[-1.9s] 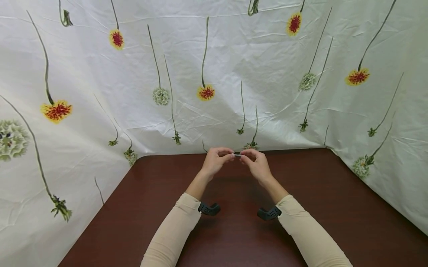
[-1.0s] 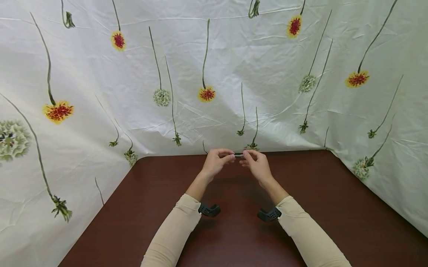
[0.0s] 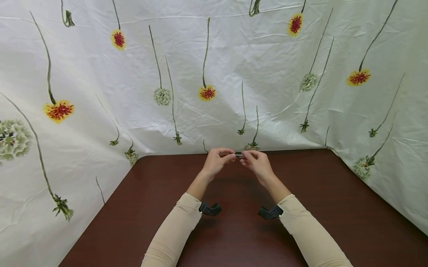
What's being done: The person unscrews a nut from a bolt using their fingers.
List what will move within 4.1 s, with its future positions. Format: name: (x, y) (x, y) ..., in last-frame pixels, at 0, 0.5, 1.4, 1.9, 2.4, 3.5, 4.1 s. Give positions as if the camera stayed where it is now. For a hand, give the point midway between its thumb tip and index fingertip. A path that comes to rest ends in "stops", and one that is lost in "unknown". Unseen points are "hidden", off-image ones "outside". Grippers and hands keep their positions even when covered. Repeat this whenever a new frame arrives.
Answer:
small silver bolt: (238, 155) (238, 155) (238, 155) (238, 155) (238, 156) (238, 156) (233, 165)
small metal nut: (243, 155) (244, 156) (243, 156) (244, 156) (244, 156) (246, 156) (251, 161)
left hand: (227, 154) (226, 155) (226, 155) (226, 155) (226, 155) (224, 155) (222, 164)
right hand: (234, 153) (234, 155) (234, 154) (233, 154) (235, 153) (236, 154) (241, 159)

